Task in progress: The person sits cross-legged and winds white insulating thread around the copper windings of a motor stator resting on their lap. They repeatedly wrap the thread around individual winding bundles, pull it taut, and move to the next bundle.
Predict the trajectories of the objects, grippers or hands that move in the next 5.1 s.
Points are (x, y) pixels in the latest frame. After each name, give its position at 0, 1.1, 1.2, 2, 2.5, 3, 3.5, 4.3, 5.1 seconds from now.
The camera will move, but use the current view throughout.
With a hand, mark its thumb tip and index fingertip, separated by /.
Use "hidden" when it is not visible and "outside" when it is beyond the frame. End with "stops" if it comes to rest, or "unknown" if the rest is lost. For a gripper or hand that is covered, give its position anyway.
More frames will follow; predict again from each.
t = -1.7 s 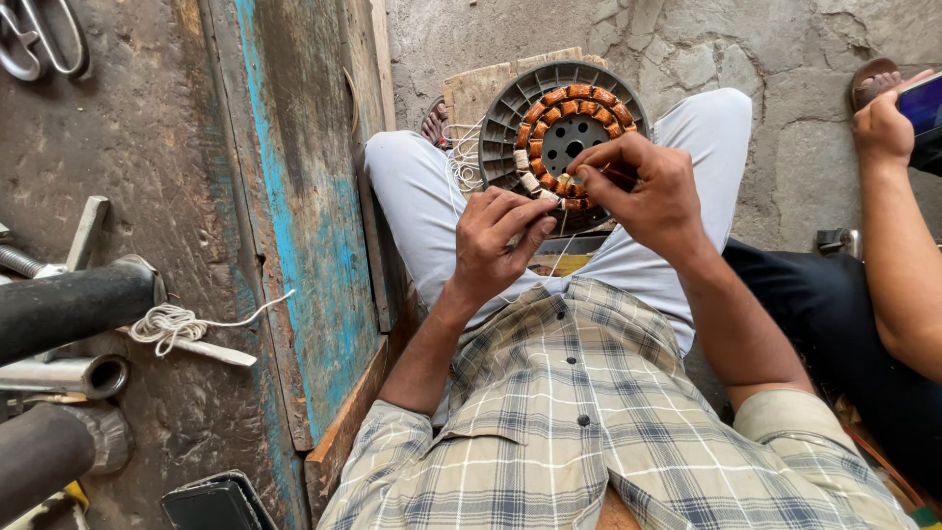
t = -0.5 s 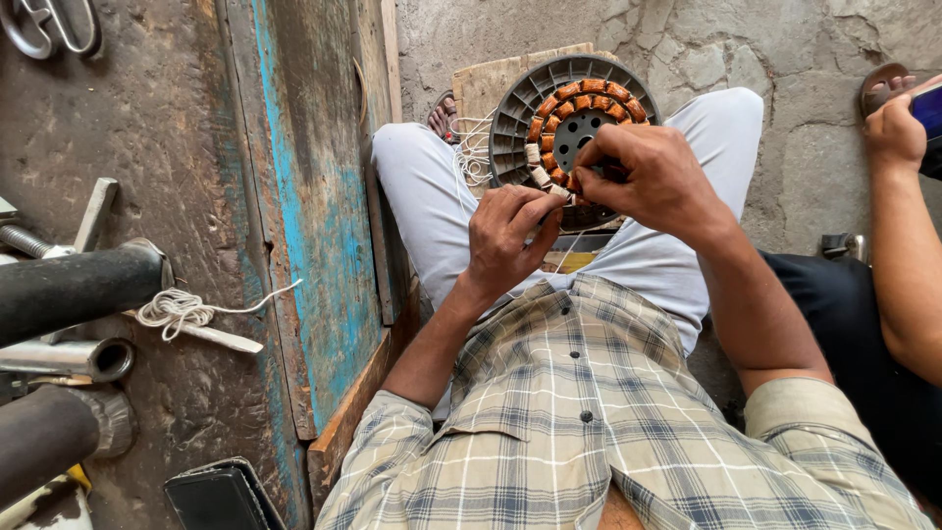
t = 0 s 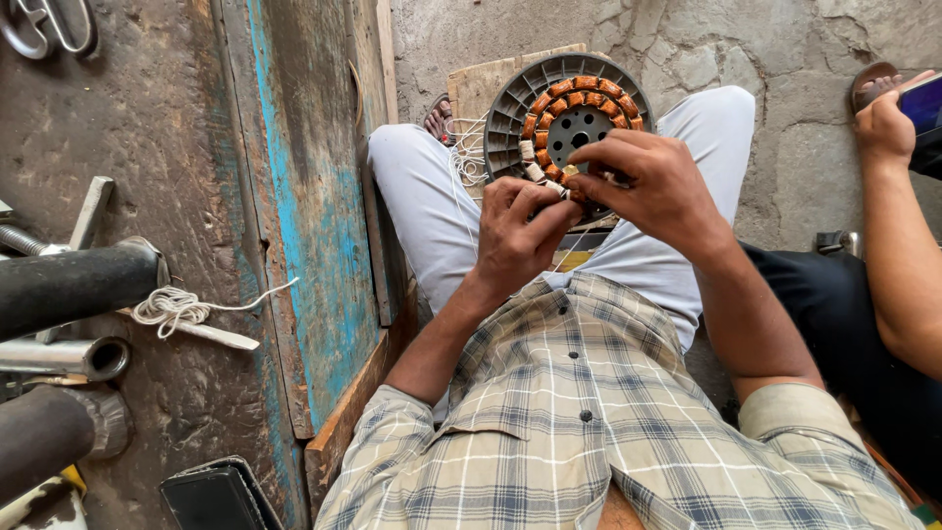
long white thread: (571, 247) (624, 198) (624, 201) (569, 220) (609, 194) (626, 190) (636, 188) (616, 193) (664, 177)
left hand: (573, 220)/(572, 208) (546, 244)/(564, 245) (553, 250)/(566, 246) (565, 260)/(572, 255) (562, 243)/(571, 238) (554, 239)/(564, 237) (550, 236)/(558, 231) (552, 239)/(560, 234) (554, 235)/(563, 227)
right hand: (576, 184)/(578, 163) (785, 166)/(791, 157) (737, 178)/(757, 161) (628, 230)/(632, 199) (660, 190)/(681, 144) (708, 169)/(736, 129) (775, 133)/(810, 95) (680, 186)/(680, 167) (846, 95)/(846, 91)

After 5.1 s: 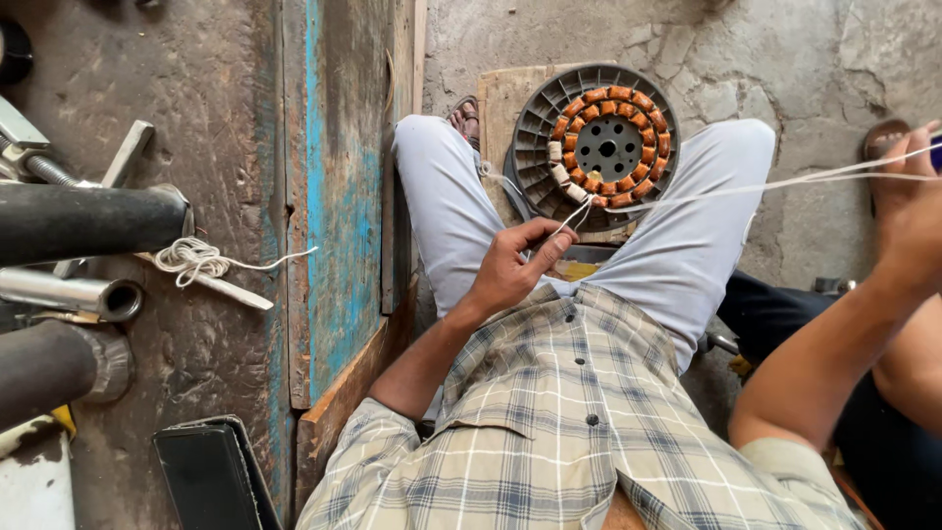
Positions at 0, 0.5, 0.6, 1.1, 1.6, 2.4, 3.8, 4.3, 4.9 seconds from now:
long white thread: (677, 200) (684, 191) (688, 208) (692, 201) (690, 200) (626, 212) (645, 115) stops
left hand: (564, 243)/(573, 237) (564, 243)/(572, 237) (567, 241)/(575, 235) (561, 241)/(570, 237) (554, 245)/(562, 243) (557, 248)/(577, 248) (587, 215)/(590, 201) (594, 220)/(587, 199) (599, 221)/(588, 206)
right hand: (861, 142)/(862, 138) (871, 151)/(889, 140) (836, 157)/(874, 139) (853, 160)/(883, 147) (842, 173)/(819, 185) (689, 197)/(707, 185) (615, 230)/(626, 228) (598, 219)/(607, 219) (591, 188)/(608, 184)

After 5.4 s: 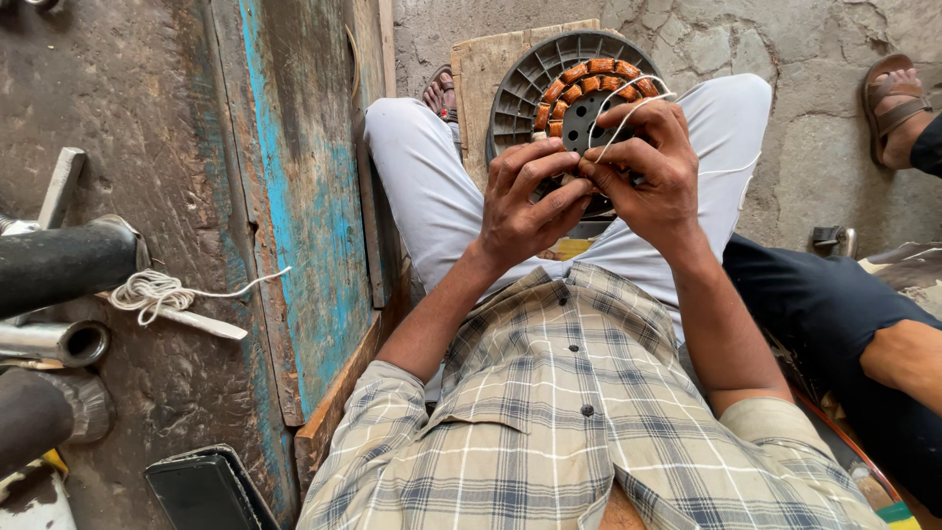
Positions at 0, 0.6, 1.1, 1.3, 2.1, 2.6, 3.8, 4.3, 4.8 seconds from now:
long white thread: (636, 82) (647, 135) (698, 175) (625, 205) (587, 210) (584, 205) (585, 208) (579, 214) (565, 215)
left hand: (589, 198)/(586, 184) (593, 202)/(588, 180) (593, 200)/(588, 181) (590, 201)/(584, 181) (582, 202)/(580, 186) (584, 198)/(579, 188) (567, 192)/(586, 183) (588, 270)/(592, 249) (573, 277)/(567, 263)
right hand: (578, 166)/(592, 155) (652, 229)/(652, 206) (803, 165)/(868, 123) (639, 231)/(653, 185) (629, 254)/(611, 279) (630, 246)/(609, 274) (618, 276)/(605, 291) (594, 311)/(594, 295) (682, 279)/(684, 267)

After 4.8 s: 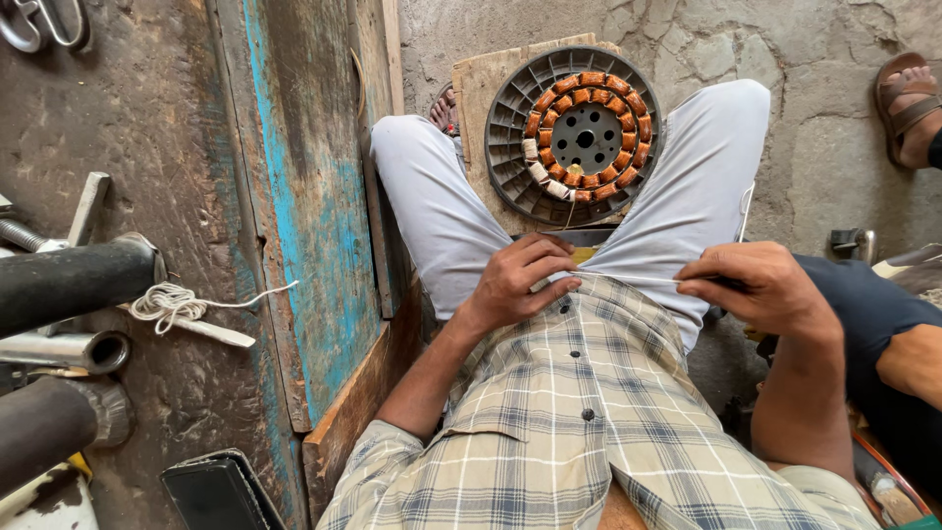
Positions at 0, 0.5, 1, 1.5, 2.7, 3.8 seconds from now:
long white thread: (568, 224) (575, 256) (561, 189) (556, 197) (545, 173) (557, 193)
left hand: (577, 284)/(571, 270) (563, 280)/(553, 247) (415, 194)/(403, 180) (405, 205)/(418, 209) (427, 167)/(391, 139) (477, 203)/(467, 177)
right hand: (687, 284)/(689, 272) (616, 266)/(623, 253) (707, 194)/(717, 190) (682, 193)/(696, 187) (647, 201)/(658, 191) (645, 209)/(657, 201)

